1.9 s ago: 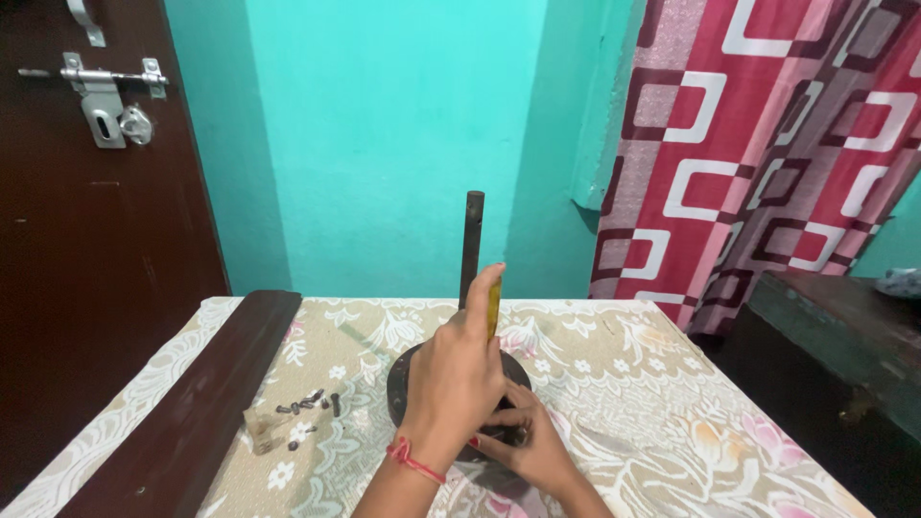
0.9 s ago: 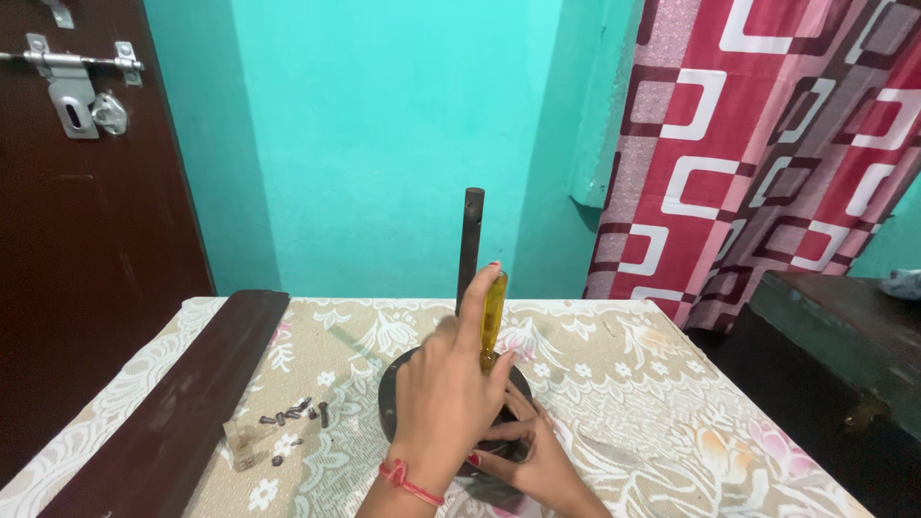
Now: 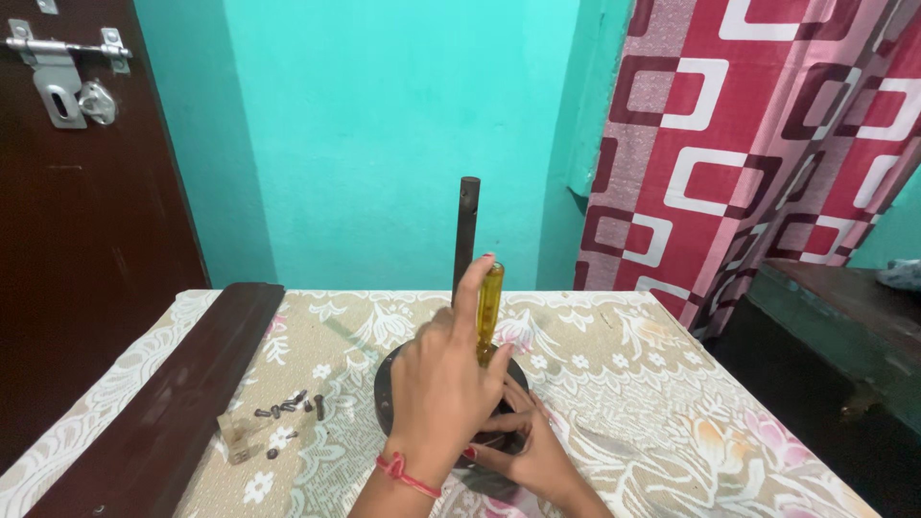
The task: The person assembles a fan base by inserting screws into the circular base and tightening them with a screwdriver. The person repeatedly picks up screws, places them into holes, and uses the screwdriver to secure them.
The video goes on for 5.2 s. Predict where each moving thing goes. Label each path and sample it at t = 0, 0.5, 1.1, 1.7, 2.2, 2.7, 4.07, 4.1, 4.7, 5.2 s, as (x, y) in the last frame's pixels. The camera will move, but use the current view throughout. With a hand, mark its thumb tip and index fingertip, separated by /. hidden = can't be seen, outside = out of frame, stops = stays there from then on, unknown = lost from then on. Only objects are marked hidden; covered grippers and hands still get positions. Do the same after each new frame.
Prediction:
yellow-handled screwdriver: (485, 335) (481, 330) (483, 337) (490, 339) (468, 341) (441, 496) (401, 517) stops
left hand: (503, 348)/(479, 246) (503, 349)/(483, 247) (502, 356)/(491, 258) (506, 357)/(501, 261) (490, 352)/(470, 256) (415, 503)/(429, 484) (419, 469)/(406, 441) (418, 469)/(406, 438) (426, 473)/(404, 449) (465, 480)/(438, 459)
right hand: (472, 460)/(465, 432) (470, 461)/(464, 431) (466, 466)/(467, 433) (467, 476)/(463, 431) (463, 482)/(461, 435) (464, 488)/(460, 437) (493, 464)/(494, 426) (491, 465)/(494, 426) (471, 457)/(487, 440) (498, 423)/(511, 421)

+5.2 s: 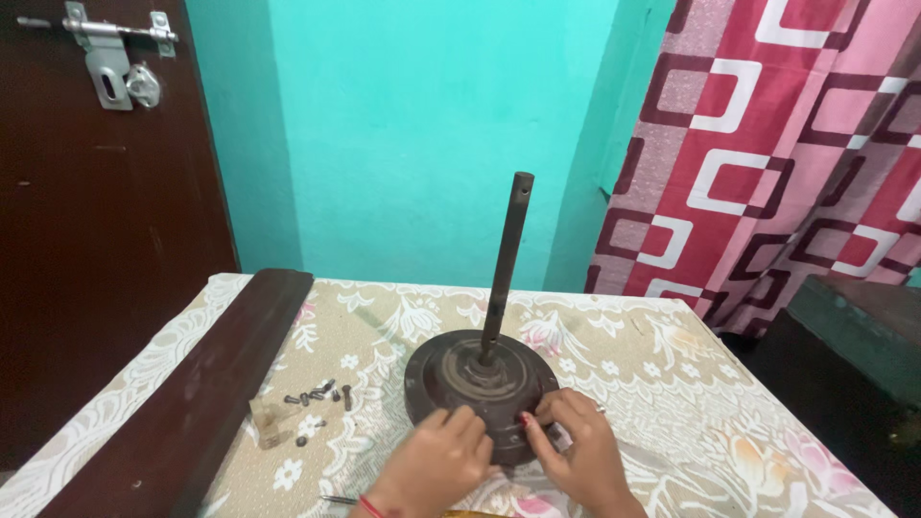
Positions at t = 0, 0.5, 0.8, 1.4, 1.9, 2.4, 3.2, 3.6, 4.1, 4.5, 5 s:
left hand: (492, 476)/(466, 453) (437, 456)/(422, 415) (476, 459)/(468, 450) (458, 468)/(440, 441) (440, 458)/(428, 414) (513, 479)/(477, 460) (494, 474)/(474, 460) (455, 468)/(436, 437) (476, 468)/(460, 428) (500, 472)/(478, 461) (483, 425)/(456, 372)
right hand: (528, 421)/(541, 420) (483, 459)/(493, 429) (490, 473)/(493, 435) (499, 441)/(512, 438) (513, 426)/(525, 432) (516, 425)/(529, 428) (527, 420)/(535, 421) (526, 413)/(535, 419) (535, 406)/(544, 412) (544, 397)/(550, 404) (543, 369)/(547, 362)

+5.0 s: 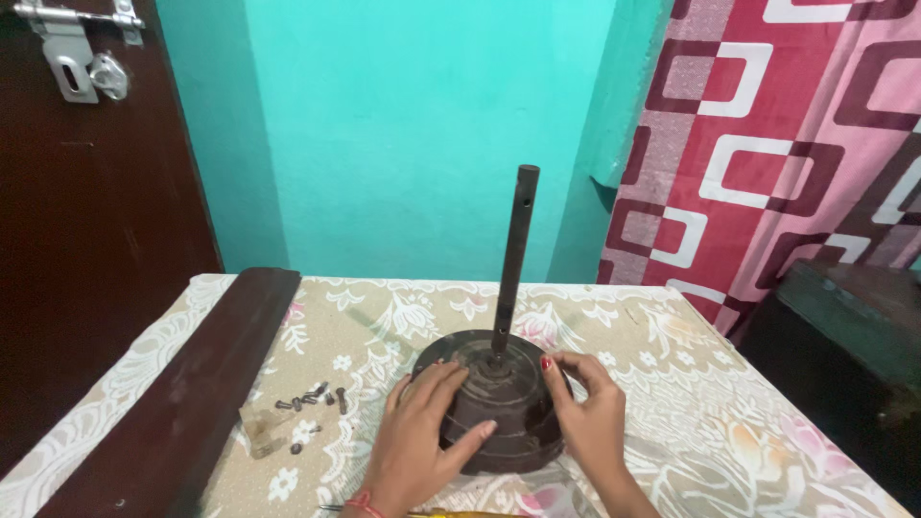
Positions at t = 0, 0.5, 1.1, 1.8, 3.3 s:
round dark fan base with upright rod: (494, 378) (490, 375) (491, 375) (490, 380) (472, 384)
left hand: (488, 426)/(457, 372) (482, 420)/(459, 368) (479, 418)/(458, 368) (436, 402)/(432, 379) (422, 391)/(413, 364)
right hand: (547, 365)/(551, 358) (500, 334)/(487, 327) (501, 335)/(488, 326) (369, 378)/(362, 359) (254, 418)/(264, 406)

